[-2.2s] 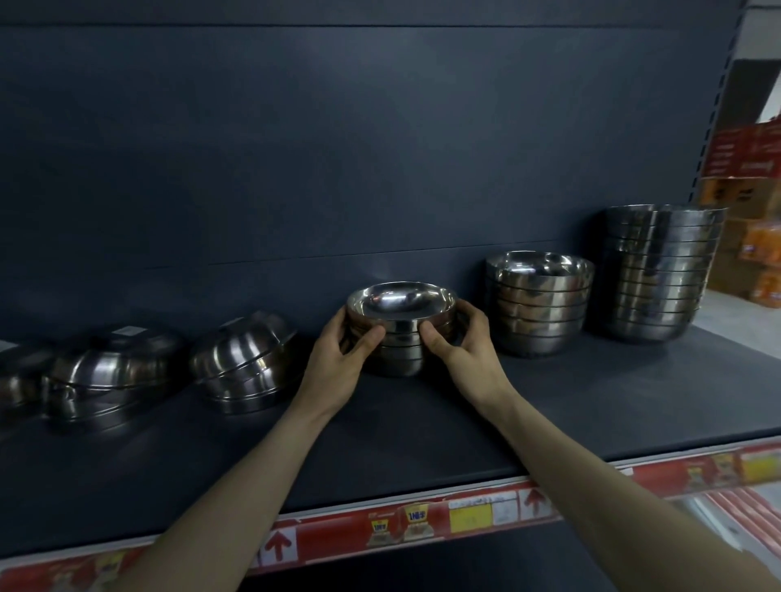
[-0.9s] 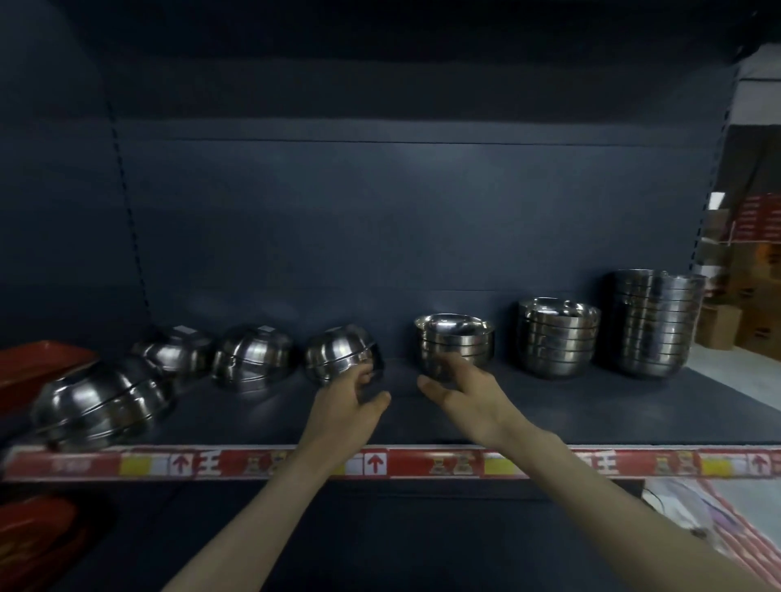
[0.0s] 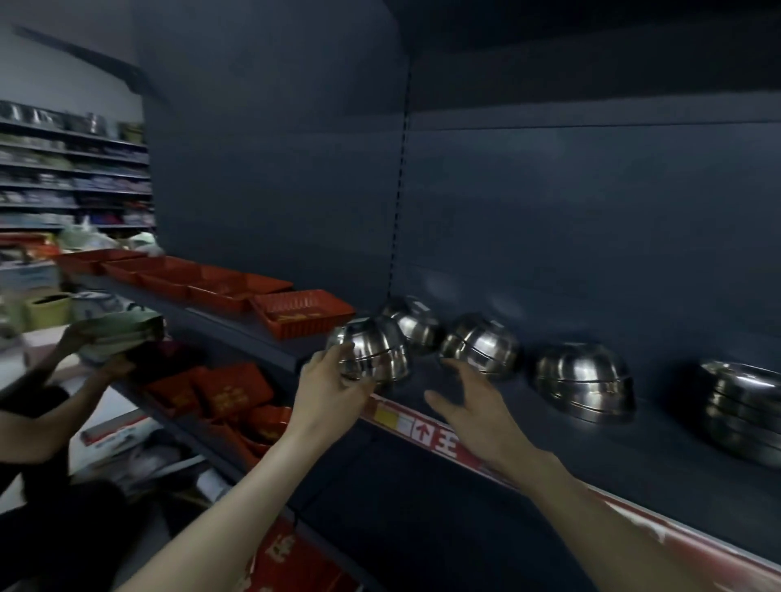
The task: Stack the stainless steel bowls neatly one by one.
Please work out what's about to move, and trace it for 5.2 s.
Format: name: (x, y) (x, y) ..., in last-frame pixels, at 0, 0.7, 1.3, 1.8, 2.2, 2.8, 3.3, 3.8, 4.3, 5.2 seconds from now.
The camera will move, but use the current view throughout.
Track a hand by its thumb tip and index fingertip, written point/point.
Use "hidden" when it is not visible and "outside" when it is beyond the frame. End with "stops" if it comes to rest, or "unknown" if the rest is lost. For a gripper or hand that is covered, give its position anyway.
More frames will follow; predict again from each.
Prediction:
stainless steel bowl: (366, 338) (362, 339) (366, 335) (402, 317) (540, 322) outside outside outside outside outside
left hand: (371, 376)/(360, 347) (377, 361)/(345, 336) (381, 357)/(348, 325) (425, 349)/(365, 298) (560, 365)/(493, 295) outside/(713, 320) outside outside outside outside
right hand: (428, 394)/(441, 362) (381, 370)/(413, 332) (381, 373)/(408, 333) (422, 371)/(456, 324) (592, 370)/(603, 331) outside outside outside outside outside

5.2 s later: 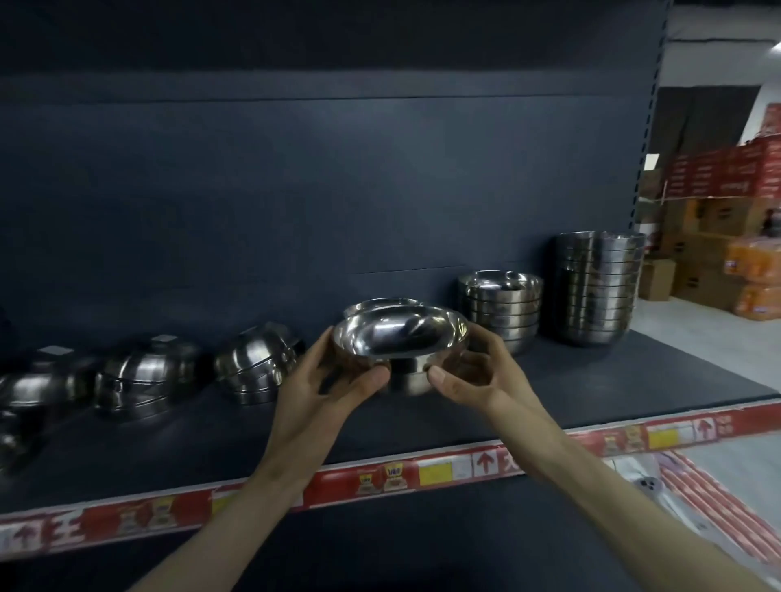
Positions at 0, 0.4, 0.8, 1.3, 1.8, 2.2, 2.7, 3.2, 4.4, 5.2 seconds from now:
stainless steel bowl: (400, 344) (392, 278) (387, 286) (389, 305) (388, 308) (389, 308) stops
stainless steel bowl: (15, 439) (15, 439) (15, 439) (15, 439) (15, 439) (15, 439) (15, 439) (15, 439) outside outside
left hand: (388, 379)/(373, 330) (377, 317)/(344, 269) (375, 314)/(348, 273) (374, 324)/(361, 297) (375, 326)/(356, 297) (376, 327)/(359, 307) (343, 368)/(315, 333) (236, 414)/(225, 378) outside outside
right hand: (431, 382)/(453, 325) (408, 316)/(439, 268) (399, 319)/(427, 276) (397, 327)/(425, 294) (401, 330)/(427, 301) (401, 329)/(429, 307) (391, 338)/(402, 334) (255, 395)/(264, 356) outside/(13, 428) outside/(29, 406)

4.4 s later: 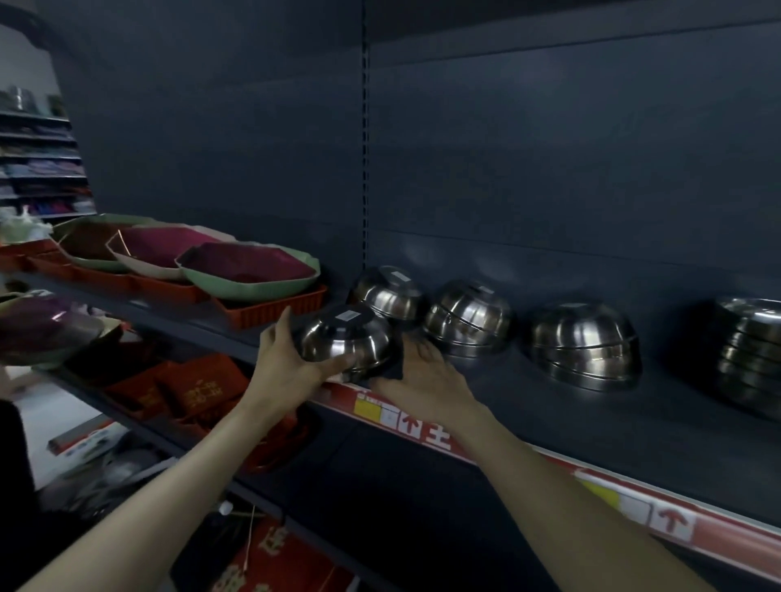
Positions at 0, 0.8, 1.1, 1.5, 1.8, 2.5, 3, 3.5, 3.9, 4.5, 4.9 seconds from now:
stainless steel bowl: (347, 341) (361, 329) (441, 319) (635, 341) outside outside outside outside outside outside outside
left hand: (357, 356)/(288, 306) (378, 355)/(341, 313) (465, 351)/(425, 300) (668, 396)/(613, 321) outside/(762, 336) outside outside outside outside outside outside
right hand: (367, 378)/(394, 331) (381, 367)/(412, 319) (458, 365)/(475, 333) (659, 406)/(701, 343) outside outside outside outside outside outside outside

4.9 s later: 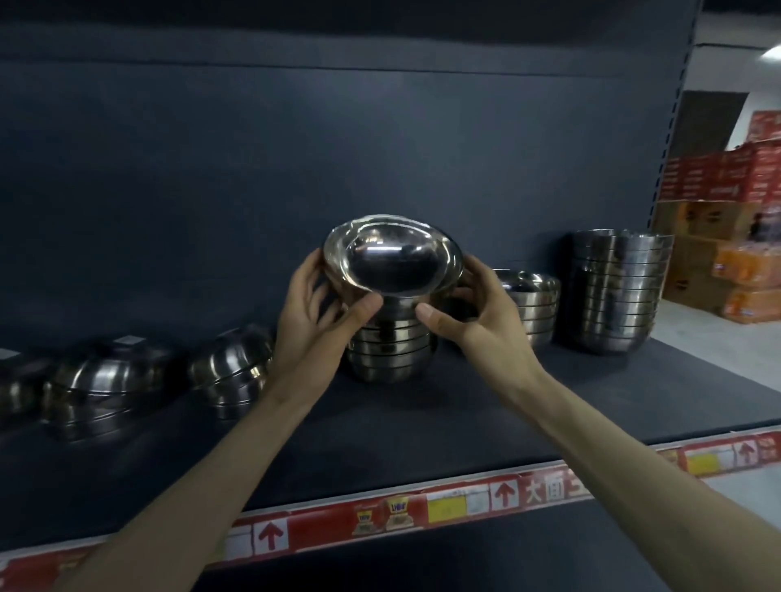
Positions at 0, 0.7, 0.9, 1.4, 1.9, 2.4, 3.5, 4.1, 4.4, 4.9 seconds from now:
stainless steel bowl: (393, 264) (385, 294) stops
stainless steel bowl: (232, 354) (232, 354) (232, 354) (232, 354) (232, 354) (232, 354) (232, 355) (226, 350) (222, 335) (234, 330)
left hand: (376, 305)/(334, 250) (369, 307)/(352, 285) (369, 311)/(352, 292) (369, 321)/(347, 293) (339, 359)/(325, 328) (242, 394)/(221, 354) (230, 364)/(200, 352) (236, 370)/(202, 347) (233, 362)/(168, 336) (225, 355)/(179, 332)
right hand: (415, 312)/(449, 256) (394, 310)/(414, 281) (398, 310)/(420, 283) (399, 315)/(425, 287) (396, 347)/(408, 326) (308, 393)/(324, 351) (235, 374)/(281, 343) (245, 367)/(280, 341) (265, 363)/(280, 332) (270, 355)/(295, 334)

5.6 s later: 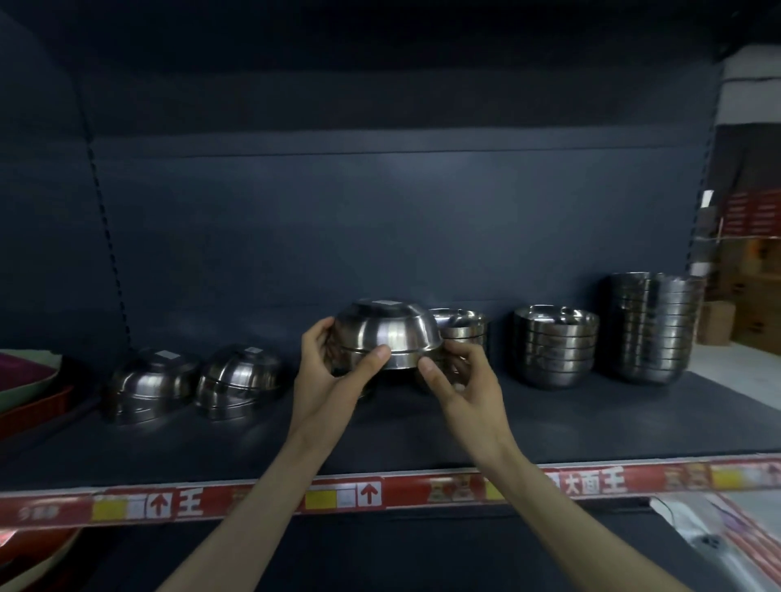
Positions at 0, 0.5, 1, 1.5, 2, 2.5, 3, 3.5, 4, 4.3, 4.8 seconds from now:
stainless steel bowl: (386, 333) (466, 322) (510, 333) (515, 350) (492, 349) (464, 300) (452, 295) (445, 316) stops
left hand: (392, 351)/(344, 318) (463, 352)/(413, 308) (491, 424)/(439, 293) (502, 438)/(453, 292) (478, 362)/(464, 327) (465, 340)/(422, 290) (446, 321)/(416, 287) (442, 326)/(410, 308) (444, 331)/(416, 311) (379, 358)/(365, 332) (323, 379)/(298, 359)
right hand: (423, 364)/(439, 345) (517, 354)/(539, 307) (574, 301)/(538, 336) (605, 300)/(550, 354) (519, 381)/(522, 335) (480, 339)/(510, 283) (457, 319)/(488, 278) (454, 330)/(482, 310) (451, 338)/(483, 320) (448, 376)/(450, 356) (357, 397)/(368, 370)

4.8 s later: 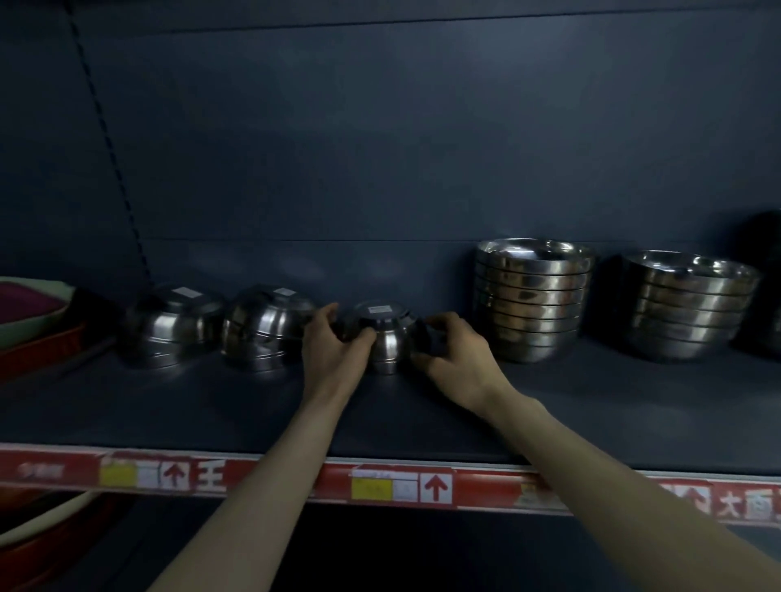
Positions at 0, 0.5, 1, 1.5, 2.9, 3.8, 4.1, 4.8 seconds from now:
stainless steel bowl: (383, 333) (383, 331) (384, 325) (389, 312) (760, 304) outside (734, 307) (616, 199)
left hand: (370, 332)/(339, 305) (397, 336)/(357, 312) (406, 345)/(368, 312) (380, 314)/(347, 288) (763, 546)/(609, 248) outside/(720, 232) (725, 316)/(663, 271) (627, 207)/(542, 177)
right hand: (414, 357)/(426, 324) (381, 363)/(427, 329) (386, 369)/(412, 330) (385, 340)/(420, 301) outside outside outside (694, 211)/(702, 157)

